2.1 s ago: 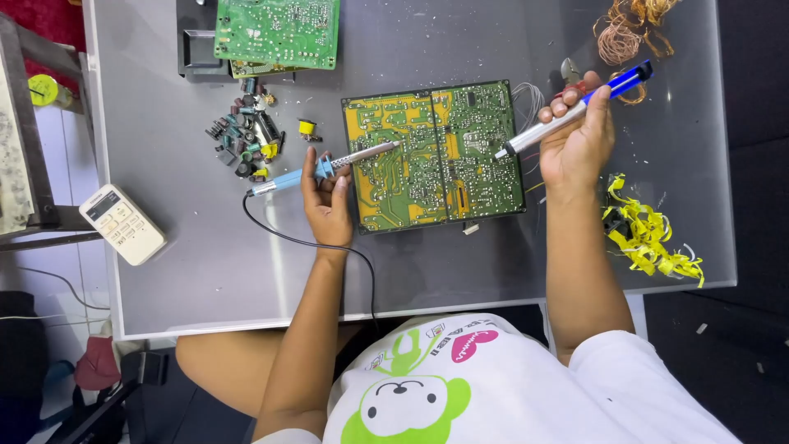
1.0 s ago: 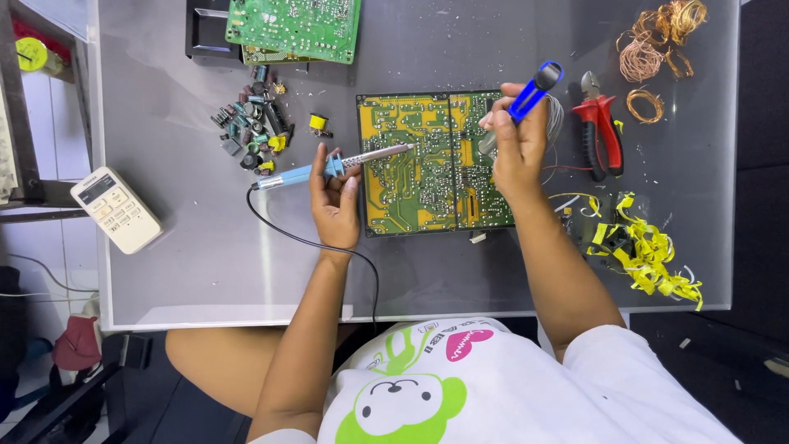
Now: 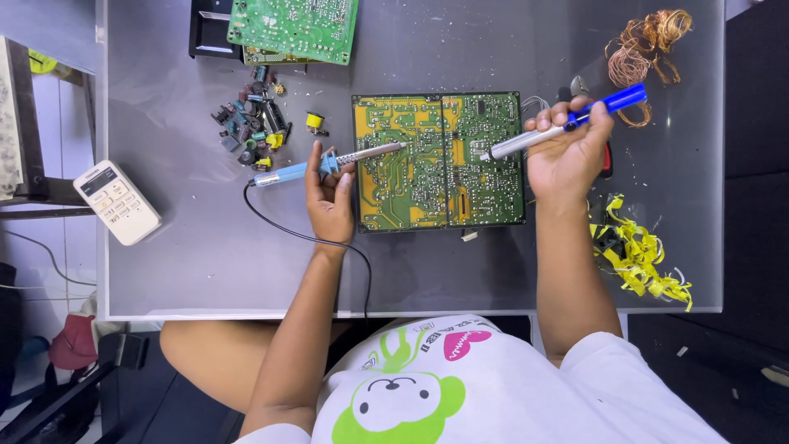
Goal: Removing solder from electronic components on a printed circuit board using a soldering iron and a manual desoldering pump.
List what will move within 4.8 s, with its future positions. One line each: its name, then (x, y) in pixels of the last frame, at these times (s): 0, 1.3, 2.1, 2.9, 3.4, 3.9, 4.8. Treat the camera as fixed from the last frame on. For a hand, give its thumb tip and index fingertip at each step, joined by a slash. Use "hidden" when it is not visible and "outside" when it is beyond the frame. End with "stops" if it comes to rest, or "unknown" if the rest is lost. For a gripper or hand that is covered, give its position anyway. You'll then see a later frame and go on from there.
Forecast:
blue and silver desoldering pump: (565, 123) (546, 111) (588, 146) (572, 126) (542, 124) (520, 109) (580, 137)
right hand: (604, 105)/(575, 104) (547, 100)/(544, 89) (623, 117)/(594, 140) (616, 108)/(571, 111) (558, 112)/(536, 113) (516, 110)/(505, 96) (589, 134)/(578, 106)

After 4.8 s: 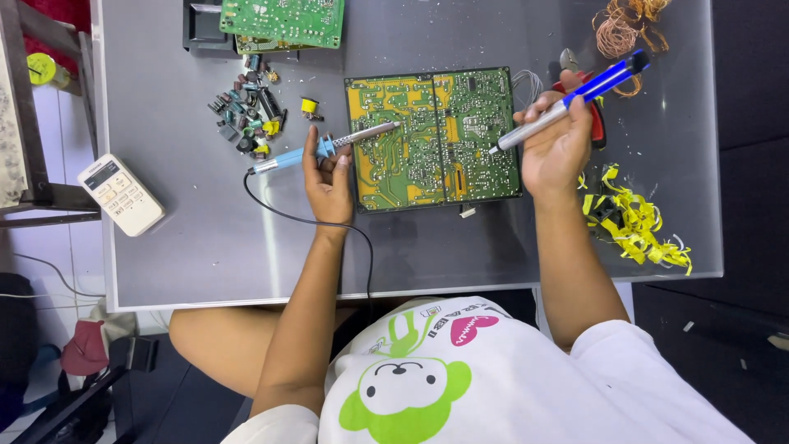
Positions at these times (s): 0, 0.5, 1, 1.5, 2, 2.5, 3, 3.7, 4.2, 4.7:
blue and silver desoldering pump: (570, 104) (518, 102) (557, 105) (552, 86) (503, 43) (487, 38) (465, 34) (579, 74) (542, 47) (496, 33)
right hand: (577, 100)/(566, 74) (523, 101)/(504, 88) (630, 86)/(548, 114) (572, 73)/(545, 80) (521, 30)/(492, 38) (499, 27)/(473, 36) (457, 32)/(447, 34) (667, 58)/(573, 74) (560, 33)/(536, 39) (511, 18)/(486, 26)

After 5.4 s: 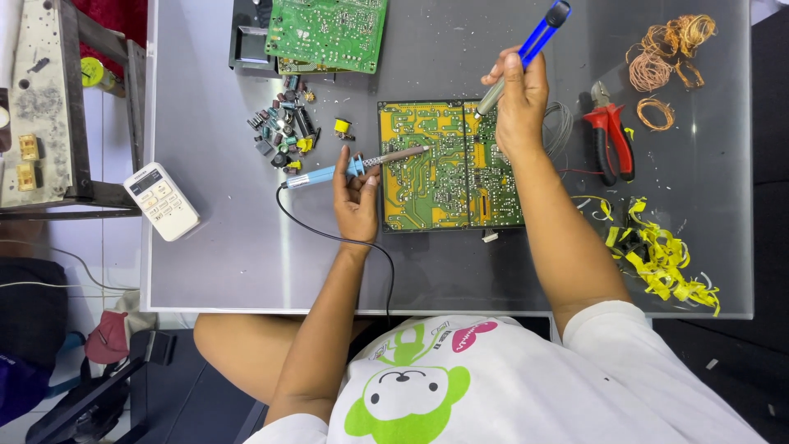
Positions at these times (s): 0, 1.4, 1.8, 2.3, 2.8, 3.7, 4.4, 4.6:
light blue soldering iron: (355, 166) (472, 189) (474, 188) (480, 157) (548, 150) (559, 155) (558, 138) (551, 146)
blue and silver desoldering pump: (521, 60) (445, 170) (452, 174) (351, 129) (338, 138) (356, 115) (363, 118) (368, 115)
left hand: (372, 179)/(345, 150) (452, 190)/(449, 191) (462, 184)/(453, 137) (320, 121)/(327, 109) (345, 127)/(314, 105) (361, 108)/(340, 82) (366, 111)/(346, 83) (376, 111)/(366, 84)
right hand: (512, 56)/(504, 53) (428, 192)/(450, 111) (439, 186)/(454, 111) (498, 146)/(486, 113) (554, 144)/(554, 131) (606, 142)/(555, 138) (596, 110)/(552, 122) (586, 122)/(544, 130)

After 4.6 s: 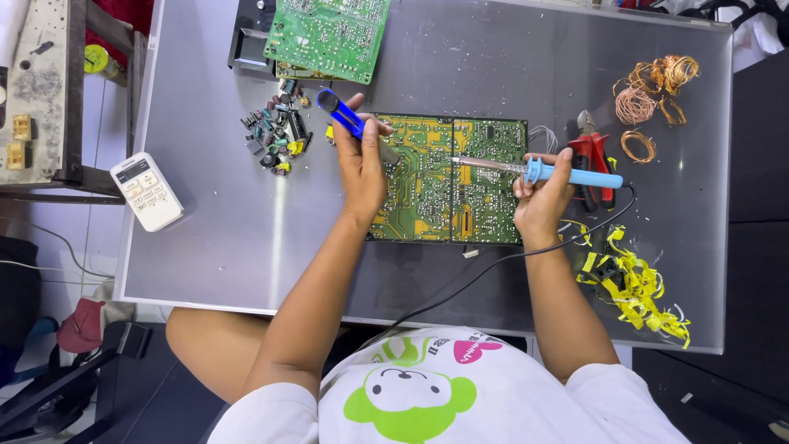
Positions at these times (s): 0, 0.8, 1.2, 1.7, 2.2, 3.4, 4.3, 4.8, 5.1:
blue and silver desoldering pump: (357, 127) (361, 120) (361, 118) (359, 121) (376, 121) (328, 121) (368, 120) (332, 131) (319, 138)
left hand: (365, 123)/(357, 96) (344, 101)/(378, 84) (356, 104)/(357, 75) (352, 108)/(359, 81) (387, 123)/(385, 92) (312, 106)/(322, 84) (380, 117)/(375, 88) (295, 127)/(356, 125) (297, 117)/(328, 105)

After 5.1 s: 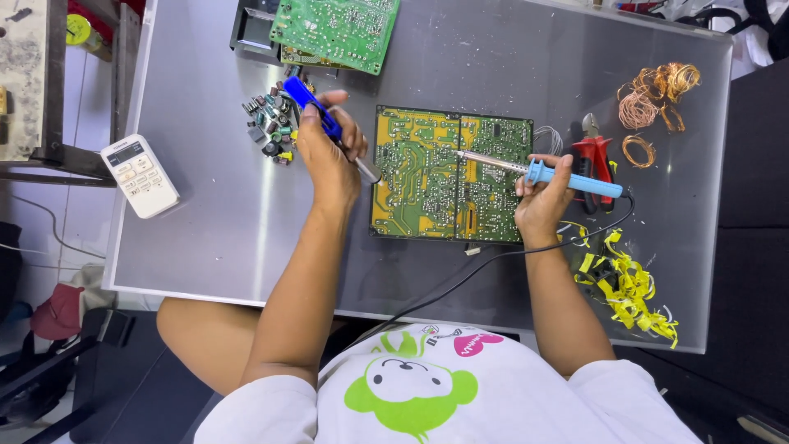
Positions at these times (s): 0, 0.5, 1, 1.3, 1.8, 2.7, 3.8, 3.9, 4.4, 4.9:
blue and silver desoldering pump: (332, 128) (345, 120) (360, 117) (378, 118) (341, 140) (360, 123) (341, 154) (343, 149) (354, 136) (379, 132)
left hand: (310, 106)/(341, 94) (329, 108)/(340, 85) (362, 110)/(366, 86) (390, 118)/(387, 89) (294, 122)/(359, 141) (348, 113)/(353, 86) (306, 132)/(360, 133) (321, 125)/(344, 107) (339, 130)/(342, 101) (393, 133)/(381, 99)

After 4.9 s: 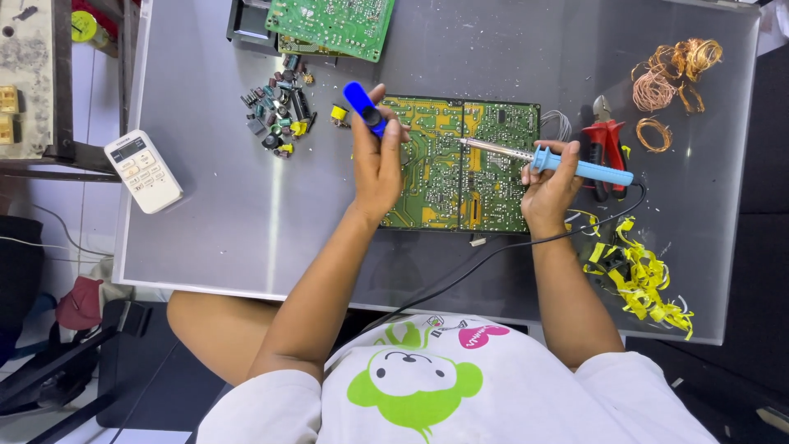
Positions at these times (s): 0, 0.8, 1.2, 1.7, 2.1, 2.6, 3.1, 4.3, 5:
blue and silver desoldering pump: (376, 122) (335, 145) (349, 137) (373, 123) (394, 120) (360, 130) (367, 141) (361, 153) (386, 145)
left hand: (390, 123)/(377, 88) (283, 128)/(349, 146) (333, 114)/(339, 85) (371, 114)/(368, 88) (411, 125)/(402, 91) (365, 124)/(357, 97) (378, 135)/(369, 109) (332, 137)/(389, 155) (376, 138)/(390, 114)

